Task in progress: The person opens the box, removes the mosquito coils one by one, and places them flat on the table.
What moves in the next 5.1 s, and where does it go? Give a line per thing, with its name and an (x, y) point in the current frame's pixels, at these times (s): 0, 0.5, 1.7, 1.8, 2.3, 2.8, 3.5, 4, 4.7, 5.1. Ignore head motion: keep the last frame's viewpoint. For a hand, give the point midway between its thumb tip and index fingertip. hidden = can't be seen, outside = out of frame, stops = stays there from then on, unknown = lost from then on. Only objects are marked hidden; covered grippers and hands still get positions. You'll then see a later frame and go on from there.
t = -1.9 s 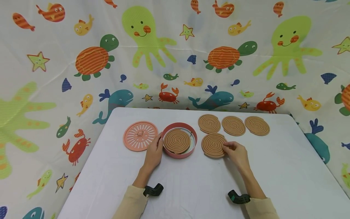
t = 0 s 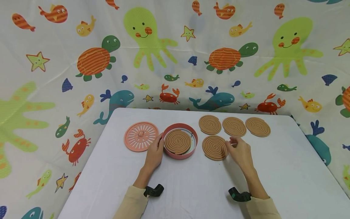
right hand: (227, 140) (226, 136) (218, 130) (217, 130) (210, 130) (200, 131) (190, 132) (185, 134) (181, 135) (180, 136)

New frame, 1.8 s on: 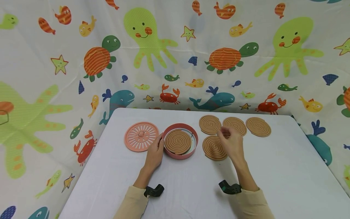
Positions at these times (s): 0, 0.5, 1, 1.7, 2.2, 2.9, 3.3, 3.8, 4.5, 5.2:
right hand: (217, 130) (210, 130) (200, 131) (190, 132) (185, 133) (181, 135) (181, 136) (180, 141) stops

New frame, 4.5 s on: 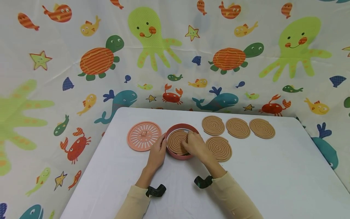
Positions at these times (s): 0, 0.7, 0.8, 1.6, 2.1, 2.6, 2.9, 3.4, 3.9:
right hand: (181, 139) (182, 139) (182, 138) (183, 135) (182, 137) (182, 137) (183, 138) (185, 137) (188, 135)

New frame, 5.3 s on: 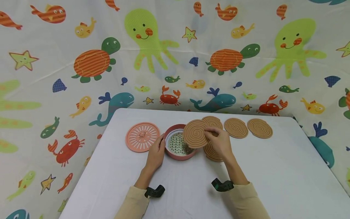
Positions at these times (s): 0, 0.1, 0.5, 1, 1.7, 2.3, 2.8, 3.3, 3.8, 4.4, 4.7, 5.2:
tan spiral mosquito coil: (196, 134) (196, 135) (203, 137) (214, 135) (227, 137) (238, 140) (244, 143) (245, 146) (245, 149) (244, 151) stops
right hand: (202, 132) (203, 132) (209, 135) (220, 134) (235, 136) (246, 139) (252, 143) (253, 146) (253, 150) (253, 154) stops

